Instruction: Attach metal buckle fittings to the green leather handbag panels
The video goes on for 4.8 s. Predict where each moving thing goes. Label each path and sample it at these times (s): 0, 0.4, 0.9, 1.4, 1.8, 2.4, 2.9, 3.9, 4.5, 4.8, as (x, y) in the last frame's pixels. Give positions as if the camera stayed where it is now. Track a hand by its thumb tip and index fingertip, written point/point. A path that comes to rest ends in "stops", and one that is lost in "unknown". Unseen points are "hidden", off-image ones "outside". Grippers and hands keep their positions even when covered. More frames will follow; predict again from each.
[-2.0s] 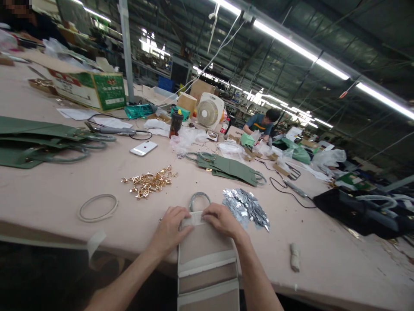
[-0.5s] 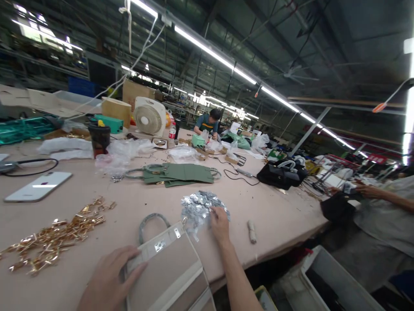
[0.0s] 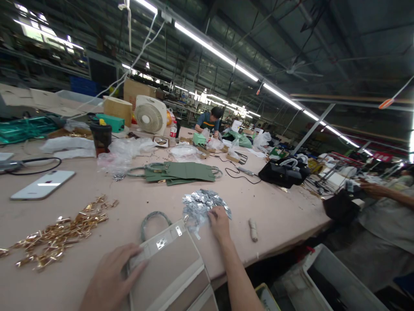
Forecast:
handbag panel with beige lining and green handle: (173, 278) (175, 278) (174, 290) (173, 288) (171, 293) (171, 293) (171, 293) (171, 293) (175, 290) (170, 287)
small silver metal plate: hidden hidden hidden (193, 216) (133, 253) (132, 257) (131, 263) (136, 261) (136, 261) hidden
beige wrapped cylindrical pressing tool: (253, 230) (253, 230) (253, 230) (253, 230) (253, 230) (253, 230) (253, 230) (248, 233) (220, 220) (196, 225)
left hand: (145, 262)/(140, 251) (144, 262)/(140, 251) (140, 265)/(139, 256) (139, 267)/(137, 258) (136, 271)/(136, 260) (140, 267)/(138, 256) (138, 269)/(137, 257) (124, 263)/(126, 254) (179, 257)/(182, 237) (177, 256)/(182, 237)
right hand: (210, 212)/(209, 214) (213, 211)/(211, 211) (215, 212)/(214, 212) (194, 217)/(194, 213) (139, 251)/(135, 256) (137, 256)/(132, 260) (141, 254)/(137, 253) (247, 234)/(248, 227) (225, 219)/(222, 211) (208, 207)/(200, 211)

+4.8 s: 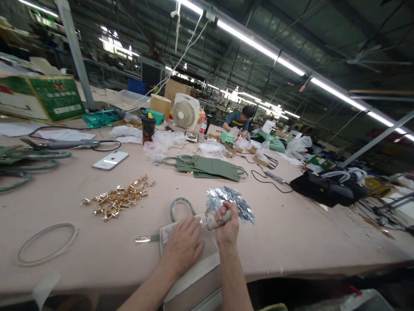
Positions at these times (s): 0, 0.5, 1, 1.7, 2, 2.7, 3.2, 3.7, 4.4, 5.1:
beige wrapped cylindrical pressing tool: (219, 218) (215, 222) (211, 217) (209, 214) (209, 211) (202, 208) (201, 216) (206, 216) (206, 217) (196, 221)
left hand: (200, 242)/(205, 226) (200, 239)/(205, 224) (200, 237)/(204, 224) (200, 237)/(203, 228) (202, 238)/(204, 229) (200, 237)/(202, 230) (200, 239)/(203, 229) (196, 237)/(201, 226) (185, 229)/(192, 222) (185, 228)/(190, 223)
right hand: (234, 204)/(225, 205) (229, 212)/(222, 221) (222, 208)/(214, 219) (218, 203)/(210, 213) (220, 197)/(213, 206) (204, 194)/(201, 206) (209, 199)/(205, 213) (215, 204)/(209, 215) (216, 204)/(211, 214) (212, 211)/(205, 222)

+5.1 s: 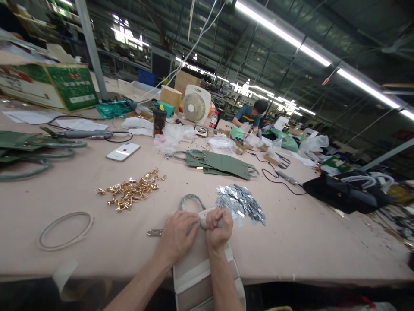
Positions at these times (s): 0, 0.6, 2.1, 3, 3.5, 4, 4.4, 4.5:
beige wrapped cylindrical pressing tool: (210, 221) (206, 219) (200, 214) (204, 221) (201, 225) (199, 217) (199, 214) (205, 219)
left hand: (197, 225)/(201, 221) (196, 225)/(201, 222) (198, 229)/(200, 221) (201, 235)/(201, 222) (198, 237)/(200, 222) (195, 235)/(200, 222) (195, 232)/(198, 219) (199, 236)/(198, 220)
right hand: (227, 211)/(218, 222) (220, 209)/(212, 219) (205, 194)/(202, 208) (214, 205)/(210, 219) (213, 215)/(208, 228) (193, 209)/(192, 221) (195, 205)/(193, 217) (212, 200)/(207, 211)

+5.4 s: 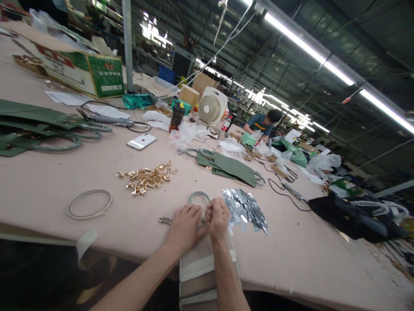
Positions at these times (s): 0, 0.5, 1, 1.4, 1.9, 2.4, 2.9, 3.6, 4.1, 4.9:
beige wrapped cylindrical pressing tool: (210, 215) (209, 216) (208, 216) (208, 217) (220, 219) (222, 219) (223, 219) (220, 222) (202, 225) (194, 219)
left hand: (205, 227)/(205, 214) (208, 227)/(207, 212) (206, 228)/(208, 210) (204, 228)/(207, 211) (189, 228)/(197, 212) (187, 231)/(194, 219) (192, 228)/(195, 220) (188, 224)/(192, 218) (187, 223)/(192, 217) (188, 232)/(193, 221)
right hand: (217, 201)/(211, 212) (217, 199)/(210, 211) (211, 202)/(209, 218) (210, 204)/(208, 219) (240, 208)/(231, 215) (241, 207)/(232, 215) (241, 208)/(232, 215) (237, 209)/(230, 217) (218, 217)/(209, 228) (207, 203)/(199, 215)

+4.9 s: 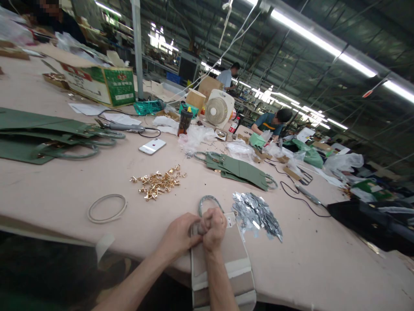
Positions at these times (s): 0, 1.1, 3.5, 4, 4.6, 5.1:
handbag panel with beige lining and green handle: (220, 265) (220, 265) (215, 275) (215, 272) (215, 269) (223, 278)
beige wrapped cylindrical pressing tool: (206, 225) (211, 222) (308, 267) stops
long strip of tape with backing: (103, 246) (103, 246) (103, 246) (103, 246) (102, 265) (162, 246)
left hand: (199, 237)/(204, 226) (202, 242)/(204, 226) (194, 246)/(201, 231) (140, 286)/(145, 265) (93, 262)/(100, 261) (164, 243)/(171, 215)
right hand: (218, 208)/(211, 220) (224, 206)/(217, 219) (248, 251)/(240, 254) unknown

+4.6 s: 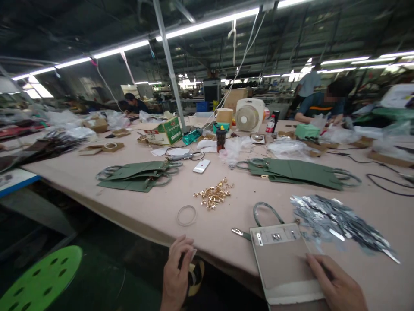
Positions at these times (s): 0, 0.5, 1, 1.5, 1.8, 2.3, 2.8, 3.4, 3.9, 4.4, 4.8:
long strip of tape with backing: (193, 256) (231, 246) (236, 255) (242, 266) (235, 262) (242, 248) (237, 242) (237, 238) (239, 240) (240, 245) (237, 252)
short piece of translucent tape: hidden hidden hidden hidden (265, 298) (298, 226) (289, 225) (289, 226) (288, 230) stops
left hand: (189, 249)/(192, 250) (231, 239)/(231, 218) (236, 259)/(244, 232) (245, 259)/(246, 270) (242, 253)/(241, 264) (249, 241)/(249, 245) (242, 235)/(242, 236) (242, 238)/(243, 233) (243, 241)/(243, 232) (238, 253)/(237, 219) (238, 255)/(237, 220)
right hand: (307, 262)/(308, 261) (302, 257)/(298, 251) (248, 258)/(240, 258) (251, 262)/(248, 266) (273, 292)/(268, 299) (304, 230)/(301, 232) (296, 225)/(293, 228) (292, 232)/(284, 216) (286, 221)/(286, 221) (250, 242)/(241, 235) (241, 246)/(238, 249)

